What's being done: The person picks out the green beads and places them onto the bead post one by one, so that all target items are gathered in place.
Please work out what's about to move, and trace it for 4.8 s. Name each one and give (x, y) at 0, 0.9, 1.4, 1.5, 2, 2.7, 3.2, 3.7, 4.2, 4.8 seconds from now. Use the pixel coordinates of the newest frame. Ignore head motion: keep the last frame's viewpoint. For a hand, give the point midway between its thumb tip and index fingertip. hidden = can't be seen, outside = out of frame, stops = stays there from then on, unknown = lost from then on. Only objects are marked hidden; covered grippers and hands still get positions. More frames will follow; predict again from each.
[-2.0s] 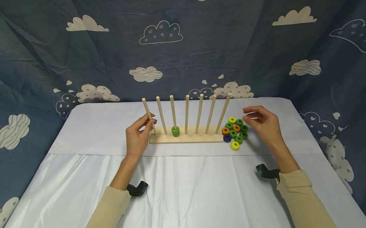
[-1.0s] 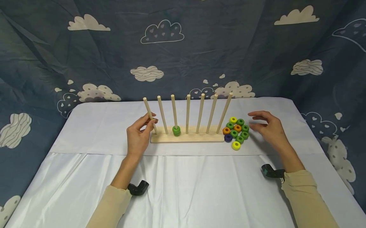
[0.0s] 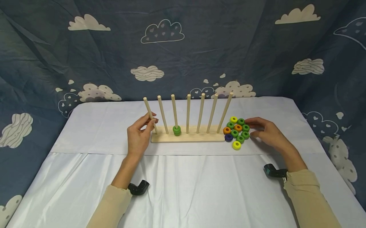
green wooden bead: (246, 128) (246, 127) (247, 124) (248, 122) (250, 115) (248, 107) (247, 102) (244, 100) (239, 101) (231, 102)
right hand: (251, 127) (249, 127) (250, 123) (250, 121) (253, 114) (251, 107) (251, 103) (249, 100) (244, 101) (237, 103)

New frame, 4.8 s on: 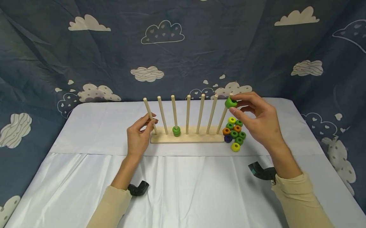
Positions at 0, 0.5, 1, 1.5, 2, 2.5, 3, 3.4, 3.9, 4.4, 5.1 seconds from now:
green wooden bead: (230, 103) (224, 105) (216, 105) (206, 107) (198, 106) (194, 106) (188, 105) (184, 102) (177, 98) (175, 95) (173, 95)
right hand: (237, 104) (230, 106) (221, 107) (212, 110) (204, 109) (199, 109) (193, 107) (189, 105) (183, 101) (180, 98) (178, 98)

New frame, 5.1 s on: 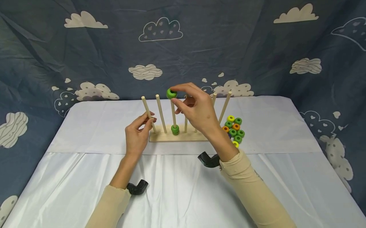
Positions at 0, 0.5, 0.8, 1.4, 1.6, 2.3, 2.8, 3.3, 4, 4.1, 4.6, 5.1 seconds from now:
green wooden bead: (172, 94) (175, 124) stops
right hand: (176, 97) (178, 99) (182, 99) (192, 105) (195, 106) (204, 111) (212, 115) (219, 116) (231, 119) (232, 120) (239, 122) (245, 127)

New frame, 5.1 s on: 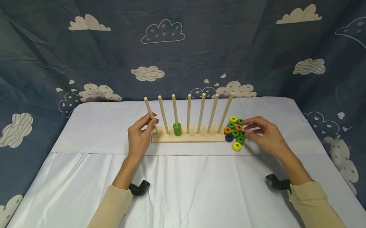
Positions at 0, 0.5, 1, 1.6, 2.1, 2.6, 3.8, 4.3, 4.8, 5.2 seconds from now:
green wooden bead: (242, 134) (242, 134) (242, 134) (243, 136) (246, 131) (246, 123) (241, 118) (237, 117) (232, 118) (227, 118)
right hand: (248, 128) (249, 133) (248, 136) (247, 136) (250, 130) (250, 122) (245, 118) (241, 117) (236, 119) (232, 119)

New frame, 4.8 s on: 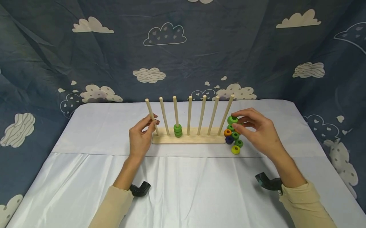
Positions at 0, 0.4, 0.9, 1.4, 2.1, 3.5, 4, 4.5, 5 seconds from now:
green wooden bead: (232, 120) (227, 120) (221, 119) (212, 117) (200, 118) (180, 114) (177, 104) (177, 97) (176, 96)
right hand: (237, 121) (232, 121) (226, 120) (217, 119) (205, 120) (185, 115) (182, 106) (182, 99) (181, 98)

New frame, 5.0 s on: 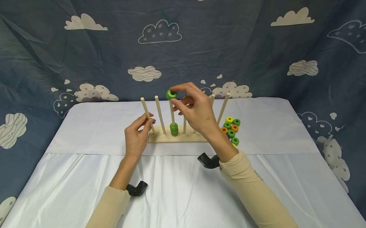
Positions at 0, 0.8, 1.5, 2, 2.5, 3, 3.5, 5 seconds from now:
green wooden bead: (172, 94) (171, 106) (174, 122) stops
right hand: (176, 97) (176, 99) (184, 102) (191, 108) (199, 112) (205, 115) (211, 118) (230, 123)

